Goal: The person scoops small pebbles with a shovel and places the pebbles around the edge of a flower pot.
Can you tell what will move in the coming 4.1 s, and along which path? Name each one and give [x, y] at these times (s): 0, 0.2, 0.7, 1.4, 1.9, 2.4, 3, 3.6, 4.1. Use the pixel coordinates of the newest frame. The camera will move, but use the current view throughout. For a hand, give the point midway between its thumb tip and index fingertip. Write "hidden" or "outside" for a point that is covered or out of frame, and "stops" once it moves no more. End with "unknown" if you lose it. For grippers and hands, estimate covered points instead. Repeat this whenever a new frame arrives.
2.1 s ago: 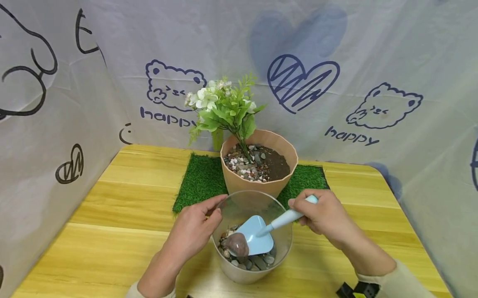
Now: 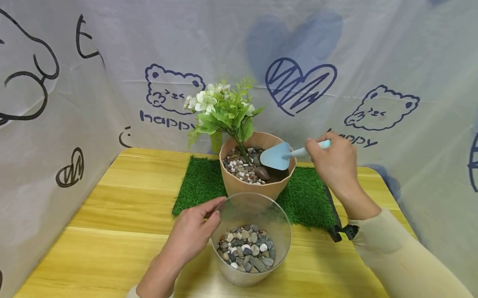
light blue plastic shovel: [290, 154] [291, 155] [283, 187] [259, 218] [256, 224] [256, 225] [257, 221] [260, 219] [259, 227]
right hand: [305, 145] [309, 146] [304, 174] [265, 218] [261, 221] [261, 219] [263, 223] [266, 217] [264, 219]

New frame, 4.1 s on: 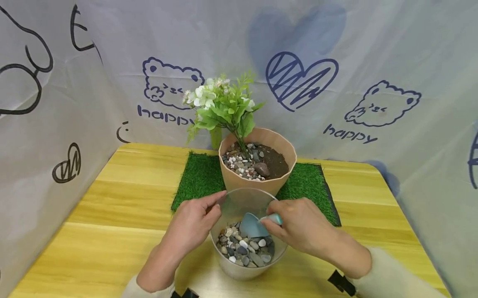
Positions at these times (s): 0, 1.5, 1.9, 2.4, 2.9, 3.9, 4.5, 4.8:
light blue plastic shovel: [259, 223] [253, 223] [251, 218] [244, 228] [242, 229] [244, 234] [250, 232] [254, 232]
right hand: [263, 215] [259, 213] [255, 214] [250, 217] [247, 218] [249, 222] [258, 217] [263, 216]

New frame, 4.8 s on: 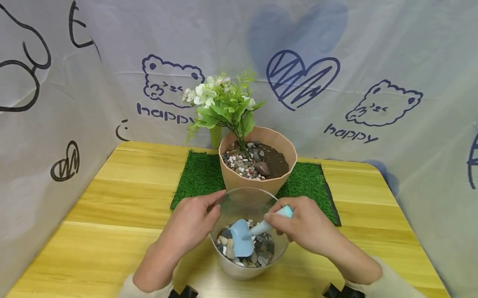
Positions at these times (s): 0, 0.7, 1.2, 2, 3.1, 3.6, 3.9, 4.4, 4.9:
light blue plastic shovel: [254, 232] [258, 234] [256, 229] [256, 232] [265, 227] [274, 223] [281, 220] [292, 205] [304, 159]
scoop of beige, white and dark pebbles: hidden [227, 242] [226, 236] [225, 240] [233, 230] [241, 224] [247, 221] [255, 203] [272, 152]
right hand: [263, 216] [273, 217] [274, 214] [274, 215] [287, 210] [298, 208] [305, 206] [317, 192] [323, 152]

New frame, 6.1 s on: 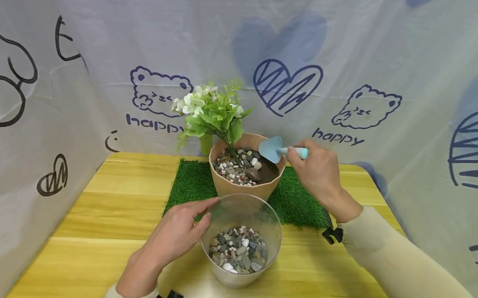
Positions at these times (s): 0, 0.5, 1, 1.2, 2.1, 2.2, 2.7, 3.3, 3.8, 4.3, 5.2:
light blue plastic shovel: [280, 151] [284, 158] [259, 216] [250, 227] [244, 232] [249, 222] [248, 238] [240, 241] [236, 243] [236, 244] [243, 248]
right hand: [289, 150] [299, 157] [274, 212] [259, 221] [254, 227] [259, 225] [257, 232] [246, 228] [244, 228] [243, 231] [254, 231]

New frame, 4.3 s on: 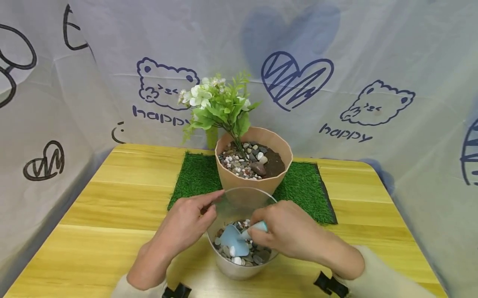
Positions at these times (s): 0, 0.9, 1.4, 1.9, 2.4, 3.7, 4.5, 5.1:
light blue plastic shovel: [241, 238] [249, 241] [252, 244] [258, 241] [261, 239] [261, 236] [288, 208] [303, 149]
scoop of grey, tan and white pebbles: hidden [233, 255] [234, 257] [230, 248] [228, 246] [225, 242] [252, 206] [275, 144]
right hand: [249, 225] [260, 225] [265, 226] [279, 222] [284, 220] [283, 220] [311, 196] [320, 145]

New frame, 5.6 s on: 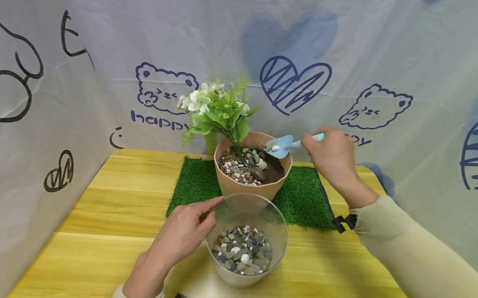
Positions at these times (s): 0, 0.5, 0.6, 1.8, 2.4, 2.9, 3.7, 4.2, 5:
light blue plastic shovel: [291, 146] [284, 150] [284, 150] [260, 228] [255, 228] [254, 232] [254, 233] [249, 230] [253, 241]
scoop of grey, tan and white pebbles: [271, 148] [261, 156] stops
right hand: [303, 142] [293, 150] [292, 151] [267, 220] [261, 222] [260, 225] [259, 225] [256, 226] [257, 229]

